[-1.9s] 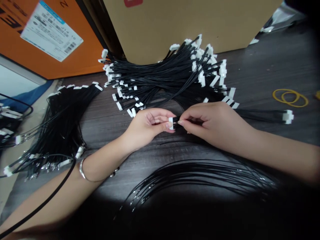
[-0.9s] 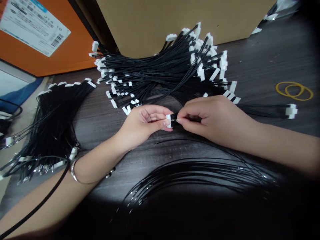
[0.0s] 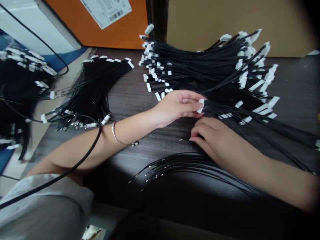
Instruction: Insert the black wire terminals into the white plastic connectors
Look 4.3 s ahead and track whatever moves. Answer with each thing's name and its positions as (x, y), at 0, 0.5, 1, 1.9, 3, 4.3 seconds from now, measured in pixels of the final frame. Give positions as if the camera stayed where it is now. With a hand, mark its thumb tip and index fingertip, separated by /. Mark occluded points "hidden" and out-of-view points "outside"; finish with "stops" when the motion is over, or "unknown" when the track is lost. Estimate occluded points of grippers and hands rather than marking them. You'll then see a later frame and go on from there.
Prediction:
bunch of loose black wires with metal terminals: (213, 168) (220, 161) (227, 137) (222, 139) stops
few black wires with metal terminals: hidden hidden hidden (225, 112) (220, 118) (208, 118)
left hand: (205, 106)/(207, 101) (204, 104)/(206, 101) (202, 101)/(205, 97) (207, 108)/(210, 102) (207, 111)/(208, 105) (211, 114)/(208, 107)
right hand: (190, 139)/(191, 142) (198, 155)/(194, 158) (205, 137)/(204, 139) (230, 115)/(228, 121) (225, 120)/(226, 129) (215, 120)/(213, 126)

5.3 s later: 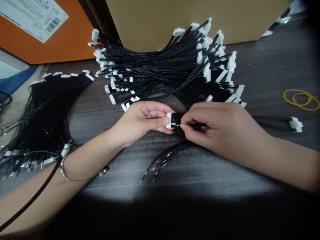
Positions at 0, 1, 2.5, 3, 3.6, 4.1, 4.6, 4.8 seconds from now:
black wire harness with white connectors: (170, 120) (169, 123) (166, 117) (166, 115) (165, 110) (167, 118) stops
bunch of loose black wires with metal terminals: (198, 144) (198, 144) (198, 144) (198, 144) (198, 144) (204, 145) (200, 140) (203, 145)
few black wires with metal terminals: (180, 125) (177, 126) (190, 115) hidden hidden hidden hidden hidden
left hand: (174, 122)/(175, 115) (173, 124)/(174, 116) (169, 116)/(171, 110) (168, 115)/(170, 107) (170, 110)/(164, 118) (172, 116)/(168, 118) (172, 118)/(172, 114) (173, 120)/(174, 115)
right hand: (185, 125)/(185, 131) (181, 124)/(180, 130) (203, 119)/(194, 115) (192, 171)/(185, 173) (228, 108)/(219, 109) (184, 149)/(181, 149) (186, 142)/(185, 146) (194, 137)/(191, 142)

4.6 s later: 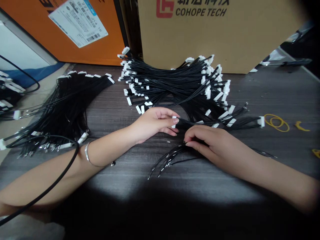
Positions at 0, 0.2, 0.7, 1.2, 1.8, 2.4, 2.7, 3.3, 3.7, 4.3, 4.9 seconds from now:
black wire with metal terminal: hidden hidden (206, 122) (206, 122) (206, 123) (193, 125) (188, 125) (189, 126) (189, 125) (188, 125) (185, 125)
left hand: (179, 122)/(180, 119) (181, 124)/(181, 120) (179, 122)/(181, 117) (181, 123)/(183, 118) (181, 123)/(182, 118) (181, 125)/(184, 120) stops
right hand: (189, 142)/(188, 146) (197, 137)/(194, 141) (210, 126)/(210, 131) (211, 125)/(211, 129) (214, 125)/(214, 131) (199, 127)/(197, 130) (194, 126)/(193, 128) (197, 126)/(193, 132) (196, 126)/(194, 131) (197, 125)/(196, 133) (193, 127)/(192, 135)

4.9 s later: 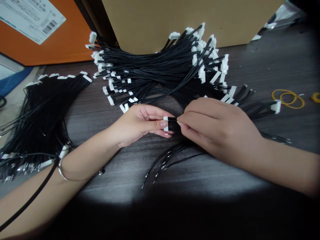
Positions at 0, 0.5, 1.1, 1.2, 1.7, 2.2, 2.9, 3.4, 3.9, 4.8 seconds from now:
black wire with metal terminal: hidden hidden hidden hidden hidden hidden (180, 127) (177, 125) (176, 126) (173, 125)
right hand: (185, 123)/(186, 132) (183, 137)/(184, 133) (189, 124)/(191, 131) (188, 125)/(191, 131) (190, 126)/(190, 133) (184, 145)/(180, 146) (185, 127)/(186, 131) (182, 125)/(184, 130) (183, 125)/(183, 129) (179, 123)/(180, 129)

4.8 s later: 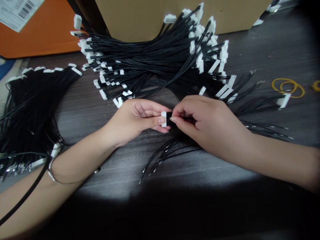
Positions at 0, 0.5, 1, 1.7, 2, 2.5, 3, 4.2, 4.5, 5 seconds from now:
black wire with metal terminal: hidden hidden (180, 129) (169, 120) hidden hidden hidden hidden hidden hidden
black wire with metal terminal: hidden hidden hidden hidden hidden hidden hidden (179, 115) (179, 115) (172, 117)
left hand: (170, 121)/(173, 113) (168, 116)/(172, 108) (168, 115)/(172, 108) (170, 117)/(171, 111) (170, 116)/(173, 110) (169, 116)/(172, 109) (168, 115)/(172, 109) (167, 115)/(170, 106) (167, 114)/(171, 107) (167, 117)/(172, 110)
right hand: (176, 116)/(177, 122) (180, 142)/(177, 144) (183, 126)/(183, 129) (175, 118)/(175, 122) (175, 128)/(172, 125) (175, 149)/(175, 153) (173, 153)/(172, 159) (186, 114)/(189, 119) (184, 114)/(187, 120) (176, 117)/(177, 122)

